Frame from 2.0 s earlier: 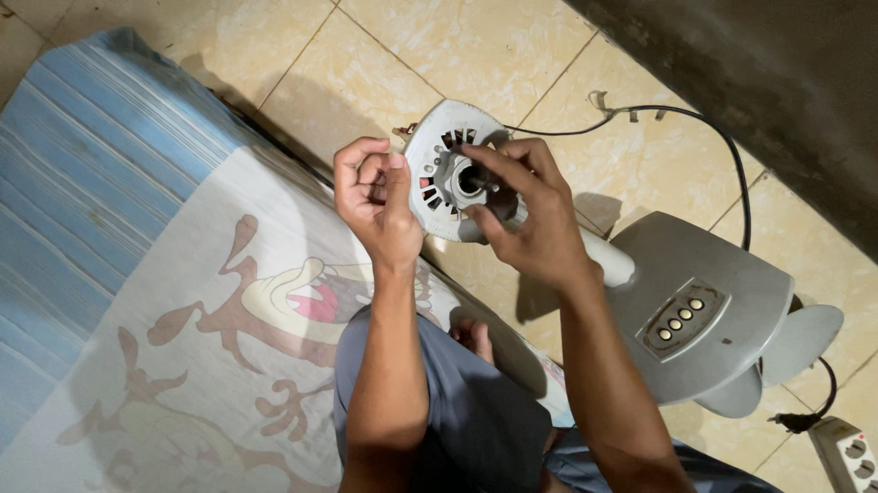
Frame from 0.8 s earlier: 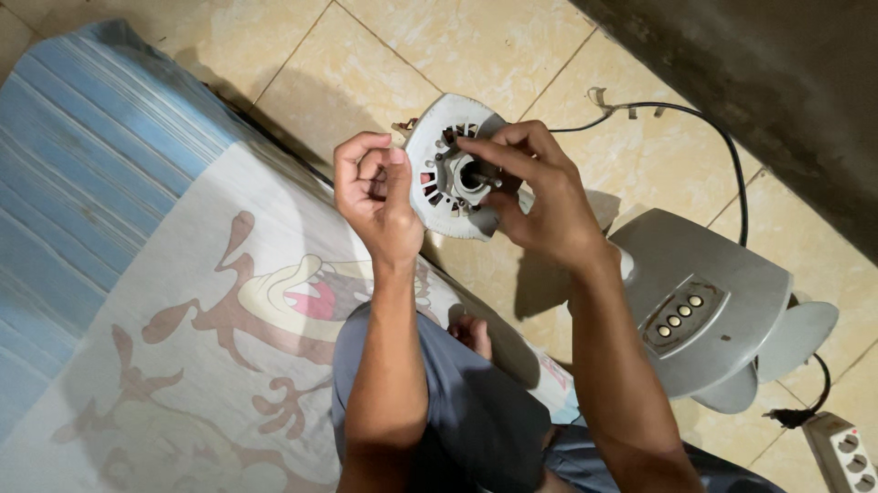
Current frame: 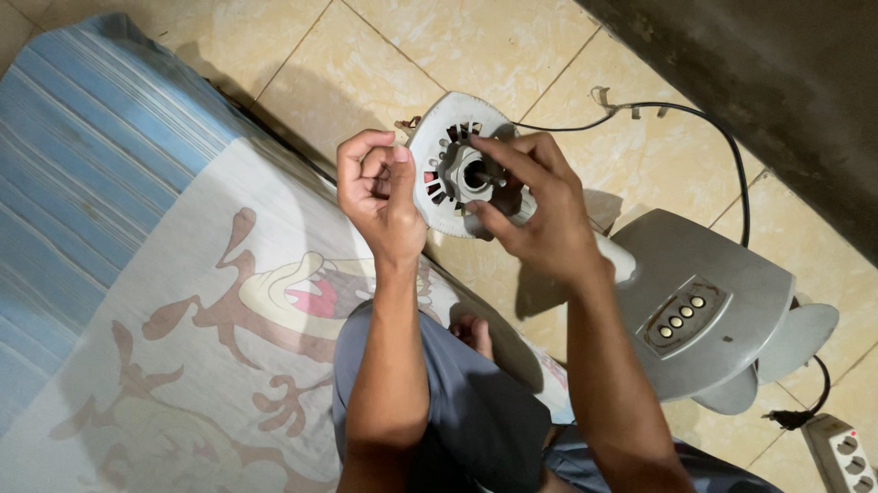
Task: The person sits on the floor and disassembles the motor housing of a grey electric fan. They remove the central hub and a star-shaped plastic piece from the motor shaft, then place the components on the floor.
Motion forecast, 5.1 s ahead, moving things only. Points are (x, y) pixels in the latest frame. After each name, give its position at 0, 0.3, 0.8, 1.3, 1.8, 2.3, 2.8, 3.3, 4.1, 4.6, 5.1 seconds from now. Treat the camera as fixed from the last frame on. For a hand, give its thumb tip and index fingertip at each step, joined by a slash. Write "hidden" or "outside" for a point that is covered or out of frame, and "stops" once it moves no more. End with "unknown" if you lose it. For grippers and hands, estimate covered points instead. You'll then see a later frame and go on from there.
right hand: (478, 211)/(477, 141) (478, 220)/(466, 136) (456, 208)/(486, 141) (492, 211)/(468, 132) (459, 208)/(488, 144) (489, 209)/(465, 144) (455, 217)/(492, 134) (489, 211)/(473, 146) (460, 211)/(482, 142) (495, 210)/(464, 141) (458, 210)/(494, 149)

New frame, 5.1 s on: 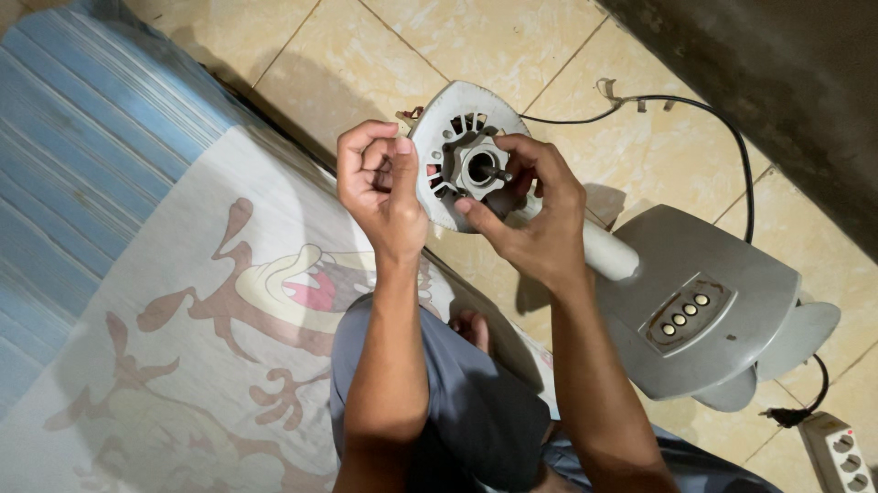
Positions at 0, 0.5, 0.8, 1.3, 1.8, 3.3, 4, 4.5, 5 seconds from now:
right hand: (462, 204)/(500, 141) (507, 199)/(478, 132) (482, 211)/(501, 122) (493, 204)/(483, 137) (481, 218)/(496, 122) (477, 202)/(491, 135) (472, 215)/(505, 126) (507, 200)/(481, 138) (513, 201)/(492, 121)

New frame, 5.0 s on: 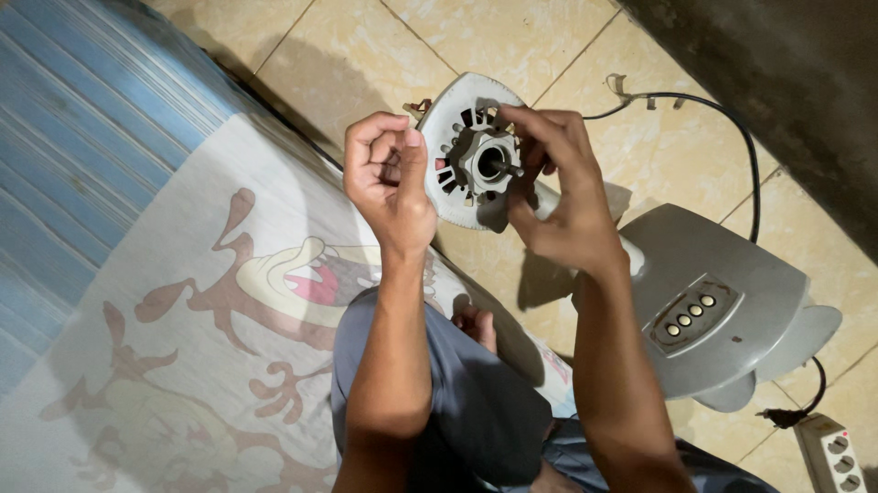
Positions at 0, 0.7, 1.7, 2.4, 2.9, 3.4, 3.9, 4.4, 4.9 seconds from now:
right hand: (521, 195)/(505, 113) (516, 194)/(493, 128) (511, 193)/(480, 136) (484, 196)/(499, 131) (512, 199)/(494, 120) (480, 197)/(502, 129) (507, 206)/(499, 124) (475, 205)/(505, 127) (512, 201)/(495, 128)

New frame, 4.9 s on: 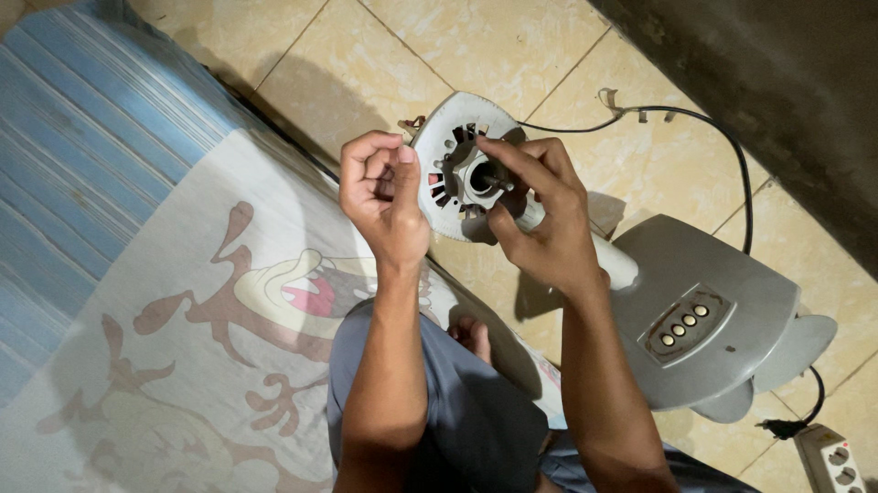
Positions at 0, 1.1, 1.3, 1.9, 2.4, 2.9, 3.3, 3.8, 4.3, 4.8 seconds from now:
star-shaped grey plastic nut: (483, 179) (479, 178) (480, 178) (481, 174) (480, 175) (477, 175) (478, 178) (480, 176) (478, 178) (506, 181)
right hand: (504, 211)/(486, 141) (498, 211)/(483, 150) (503, 205)/(479, 150) (469, 208)/(498, 147) (466, 221)/(498, 136) (487, 213)/(477, 150) (504, 203)/(475, 146) (476, 208)/(490, 142) (501, 206)/(477, 148) (505, 211)/(516, 146)

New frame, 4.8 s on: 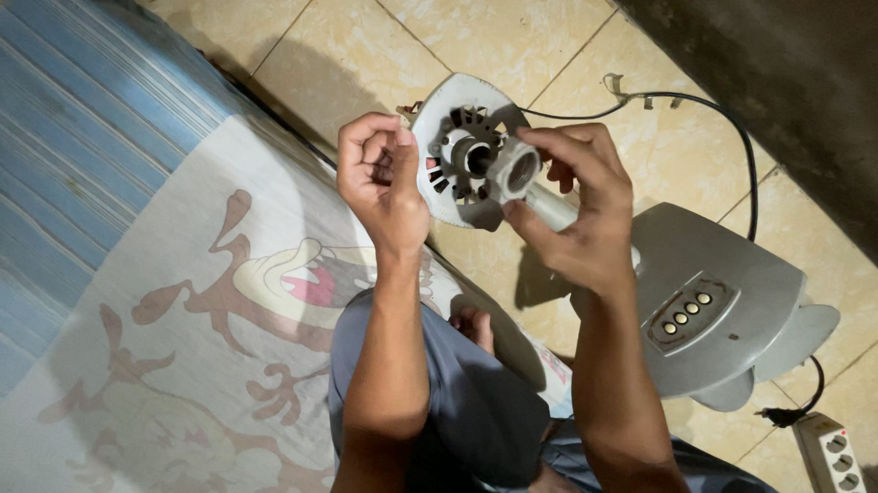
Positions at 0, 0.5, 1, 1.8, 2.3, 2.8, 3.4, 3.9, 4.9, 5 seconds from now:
grey electric fan body: (604, 242) (603, 247) (598, 219) (600, 221) (608, 226) (612, 224) (595, 221) (590, 218) (586, 212) (584, 209)
star-shaped grey plastic nut: (516, 171) (570, 150) (517, 158) (526, 168) (513, 171) (556, 179) (535, 176) (522, 174) (528, 175) (531, 184)
left hand: (407, 128)/(393, 127) (408, 130)/(383, 117) (406, 129)/(383, 118) (403, 125)/(380, 117) (403, 126)/(381, 116) (402, 117)/(378, 84) (401, 101)/(395, 86) (391, 105)/(392, 92) (398, 84)/(382, 73) (395, 85)/(377, 77)
right hand: (514, 202)/(528, 135) (564, 200)/(556, 118) (517, 196)/(505, 121) (523, 211)/(523, 137) (493, 206)/(532, 145) (541, 196)/(571, 159) (531, 195)/(551, 154) (518, 193)/(542, 148) (526, 190)/(548, 155) (526, 200)/(552, 166)

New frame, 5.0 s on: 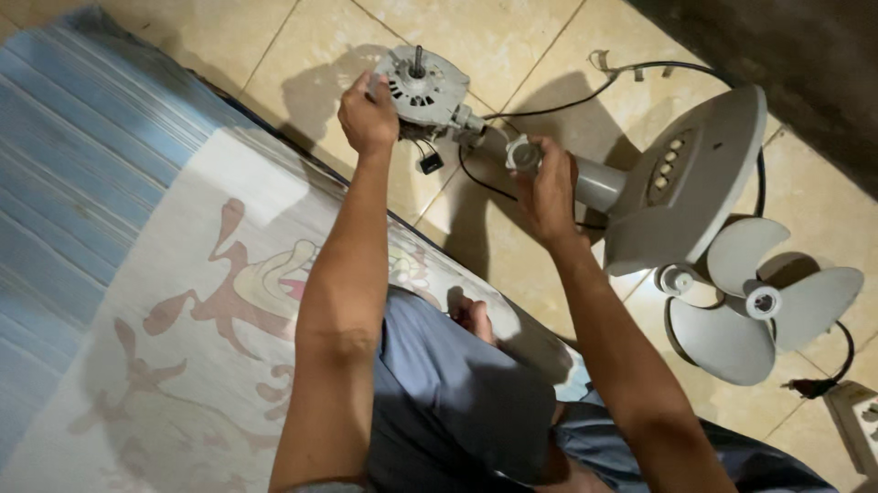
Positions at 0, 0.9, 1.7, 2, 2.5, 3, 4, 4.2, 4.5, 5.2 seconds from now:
grey electric fan body: (583, 179) (574, 126) (613, 178) (607, 130) stops
star-shaped grey plastic nut: (523, 156) (527, 221) (559, 262) (541, 222) stops
left hand: (382, 77)/(367, 73) (476, 119)/(453, 64) (519, 170)/(495, 112) (605, 202)/(588, 131) (744, 248)/(743, 176) (803, 305)/(813, 237) (798, 316)/(815, 262) (797, 318)/(814, 263) (776, 307)/(791, 249) (615, 211)/(615, 147)
right hand: (516, 169)/(534, 130) (524, 230)/(535, 204) (553, 260)/(561, 253) (662, 268)/(689, 240) (799, 296)/(833, 265) (859, 335)/outside (853, 370)/outside (856, 374)/outside (849, 362)/outside (753, 281)/(780, 246)

